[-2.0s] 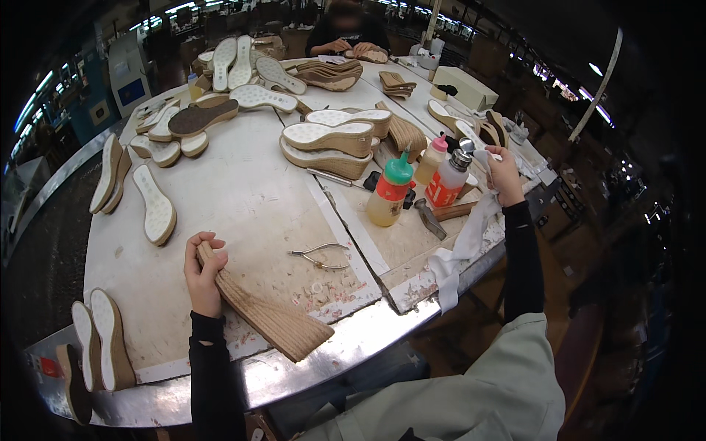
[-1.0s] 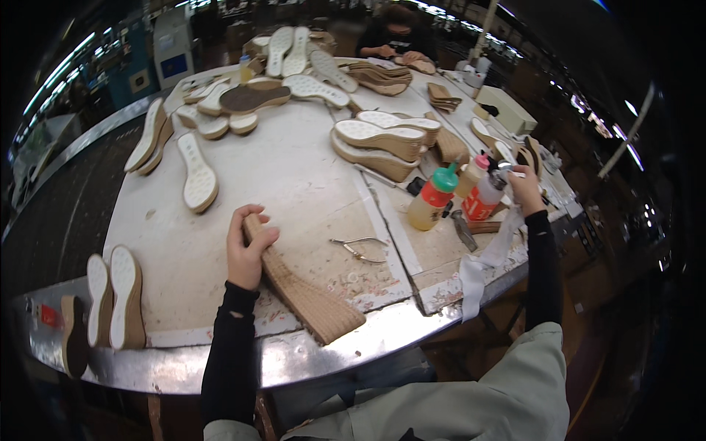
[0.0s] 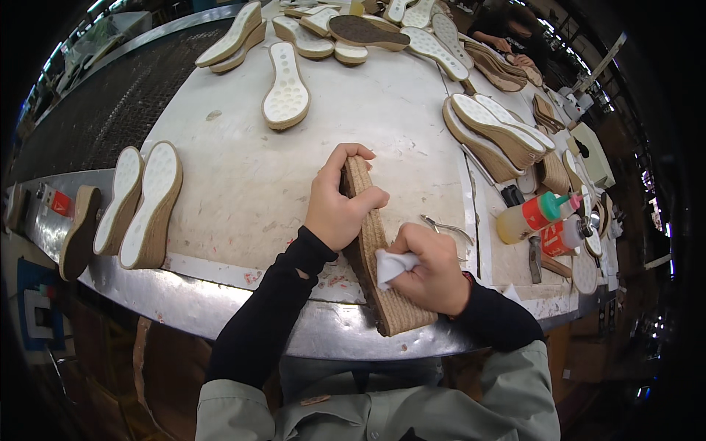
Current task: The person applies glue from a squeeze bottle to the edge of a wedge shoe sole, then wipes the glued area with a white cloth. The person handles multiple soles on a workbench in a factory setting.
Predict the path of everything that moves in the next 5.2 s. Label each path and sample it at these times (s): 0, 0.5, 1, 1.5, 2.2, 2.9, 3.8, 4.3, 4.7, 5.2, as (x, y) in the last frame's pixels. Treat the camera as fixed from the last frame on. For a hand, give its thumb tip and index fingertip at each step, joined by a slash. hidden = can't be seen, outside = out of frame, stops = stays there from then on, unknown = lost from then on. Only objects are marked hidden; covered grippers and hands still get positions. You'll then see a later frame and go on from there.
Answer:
white cloth strip: (394, 266) (397, 262) (400, 259) (403, 257) (404, 263) (405, 274) (408, 266) stops
right hand: (378, 267)/(400, 257) (383, 257)/(406, 257) (385, 257)/(409, 258) (388, 251)/(414, 256) (387, 257)/(409, 255) (389, 274)/(407, 265) (390, 265)/(410, 261) stops

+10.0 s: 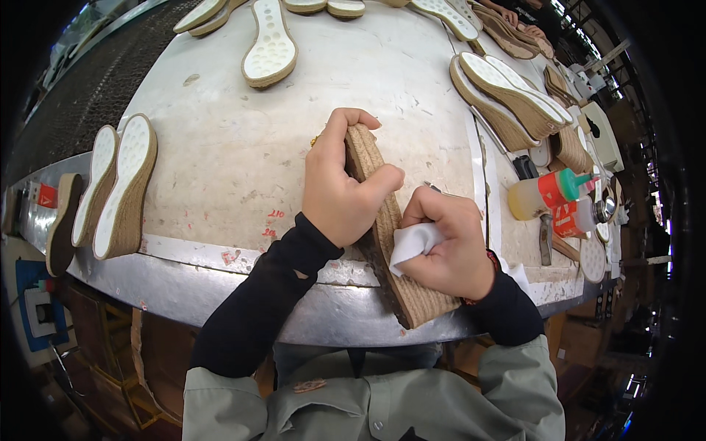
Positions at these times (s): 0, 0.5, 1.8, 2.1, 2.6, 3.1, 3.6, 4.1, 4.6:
white cloth strip: (413, 243) (409, 234) (407, 236) (409, 234) (408, 233) (425, 222) stops
left hand: (389, 168)/(369, 131) (390, 169)/(369, 132) (378, 157)/(362, 122) (380, 156)/(360, 128) (382, 156)/(359, 128) (387, 157)/(363, 129) stops
right hand: (396, 243)/(413, 232) (391, 241)/(411, 225) (387, 239)/(409, 229) (392, 241)/(412, 231) (389, 242)/(410, 230) (405, 230)/(415, 215) (411, 230)/(413, 224) (414, 226)/(417, 223) (408, 224)/(415, 222)

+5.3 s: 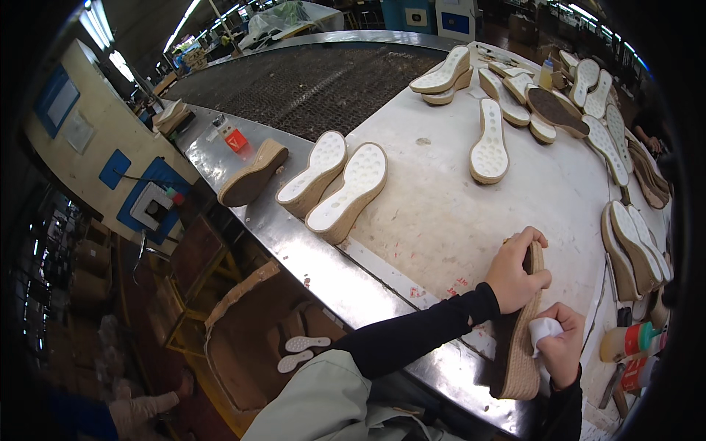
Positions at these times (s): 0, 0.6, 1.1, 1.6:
white cloth strip: (544, 331) (541, 330) (570, 314) (571, 305)
left hand: (542, 276)/(538, 246) (543, 277)/(540, 247) (549, 268)/(549, 231) (548, 301)/(549, 295)
right hand: (534, 329)/(538, 329) (533, 331)/(537, 328) (576, 287)/(577, 284) (593, 290)/(594, 278)

